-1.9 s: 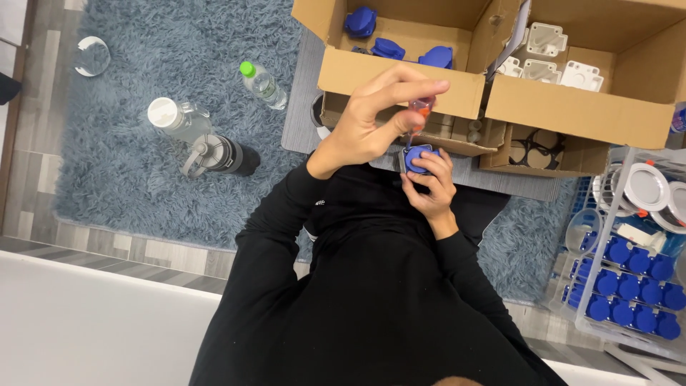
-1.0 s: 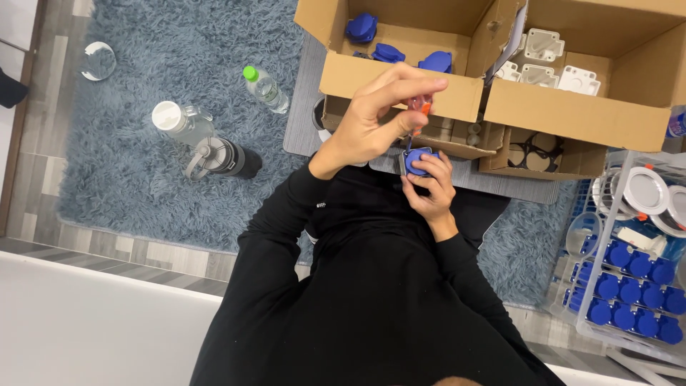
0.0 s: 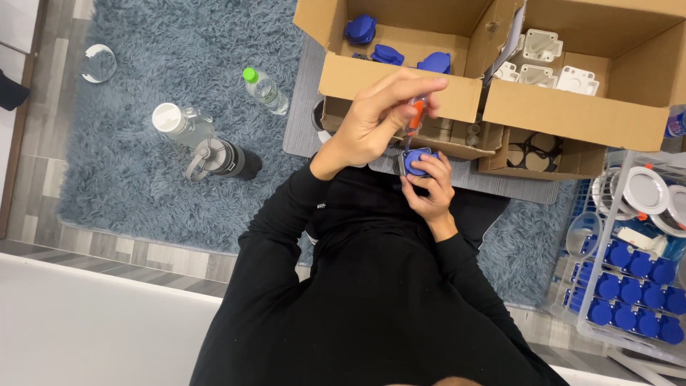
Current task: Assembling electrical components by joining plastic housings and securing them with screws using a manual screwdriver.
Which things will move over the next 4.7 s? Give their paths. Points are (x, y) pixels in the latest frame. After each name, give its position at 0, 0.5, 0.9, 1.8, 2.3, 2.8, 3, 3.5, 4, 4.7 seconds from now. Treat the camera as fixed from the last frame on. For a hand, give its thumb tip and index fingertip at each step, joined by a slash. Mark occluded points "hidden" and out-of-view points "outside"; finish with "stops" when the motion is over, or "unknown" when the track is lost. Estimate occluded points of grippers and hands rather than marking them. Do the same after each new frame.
left hand: (419, 108)/(441, 86) (427, 116)/(438, 81) (431, 135)/(441, 105) (420, 120)/(450, 103) (427, 123)/(447, 102) (432, 133)/(447, 106) (428, 121)/(448, 99) (426, 118)/(448, 96) (421, 117)/(446, 100) (436, 139)/(444, 106)

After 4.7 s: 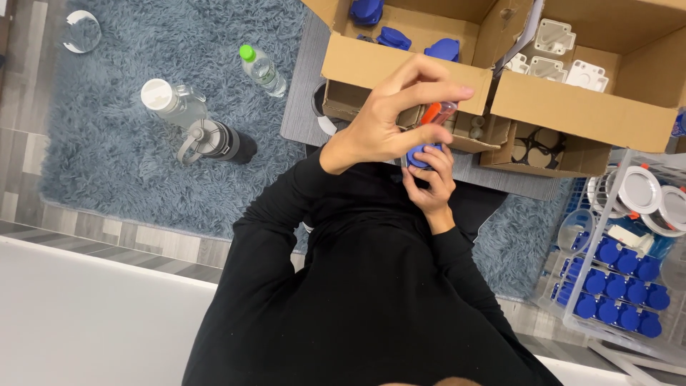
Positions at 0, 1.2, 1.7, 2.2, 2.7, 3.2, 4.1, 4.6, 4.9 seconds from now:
orange-handled screwdriver: (435, 116) (449, 115) (445, 115) (455, 113) (451, 119) (447, 112) (418, 110) (484, 88) (428, 215)
left hand: (452, 132)/(465, 97) (439, 107)/(477, 85) (441, 110)/(471, 92) (451, 120)/(474, 96) (452, 133)/(474, 100) (448, 122)/(471, 95) (437, 139)/(436, 106) (427, 226)/(454, 212) (407, 236)/(428, 228)
right hand: (405, 166)/(412, 173) (404, 165)/(411, 168) (406, 165)/(412, 172) (405, 165)/(412, 173) (405, 166)/(412, 171) (406, 165)/(413, 174) (402, 168)/(410, 174) (407, 174)/(424, 166) (399, 163)/(437, 148)

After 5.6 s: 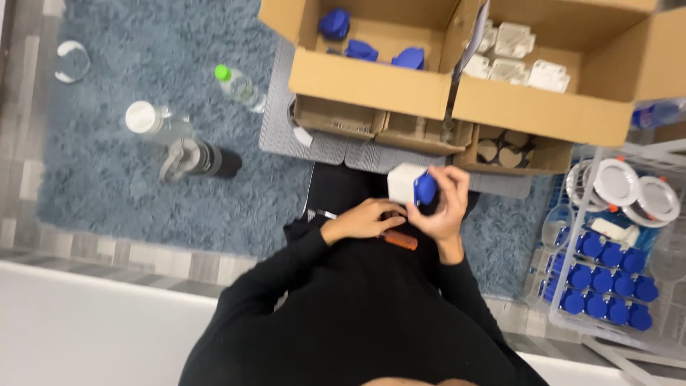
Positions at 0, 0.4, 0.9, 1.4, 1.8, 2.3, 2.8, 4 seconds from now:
white socket housing with blue cap: (412, 186) (379, 202) (386, 204) (393, 206) (399, 202) (405, 199) stops
left hand: (400, 219)/(402, 218) (357, 177)/(388, 191) (381, 204)/(389, 185) (386, 189)/(401, 186) (395, 207)/(402, 178) (400, 220)/(403, 177) (394, 201)/(401, 175) (400, 216)/(404, 175)
right hand: (401, 199)/(429, 166) (378, 221)/(389, 187) (387, 214)/(396, 178) (389, 223)/(398, 193) (394, 224)/(407, 183) (405, 214)/(416, 181) (402, 217)/(414, 189) (409, 207)/(418, 178)

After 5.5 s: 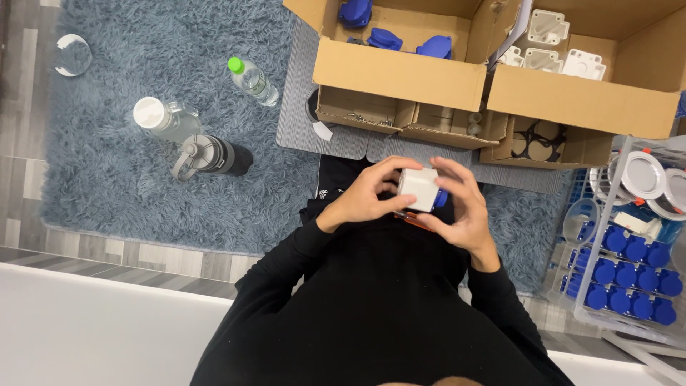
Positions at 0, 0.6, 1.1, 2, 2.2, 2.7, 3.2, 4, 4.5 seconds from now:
white socket housing with blue cap: (422, 190) (423, 186) (422, 188) (415, 191) (417, 191) (421, 187) (416, 184) (417, 192) (420, 175)
left hand: (412, 200)/(419, 166) (412, 206)/(415, 155) (412, 213)/(417, 165) (412, 203)/(417, 167) (415, 212)/(421, 174) (414, 214)/(414, 156) (410, 208)/(415, 166) (409, 203)/(417, 166) (412, 204)/(412, 151)
right hand: (416, 213)/(433, 176) (417, 207)/(431, 176) (428, 214)/(435, 162) (411, 211)/(419, 186) (424, 211)/(424, 161) (417, 202)/(432, 166) (424, 204)/(434, 158) (413, 212)/(425, 183) (419, 194)/(432, 158)

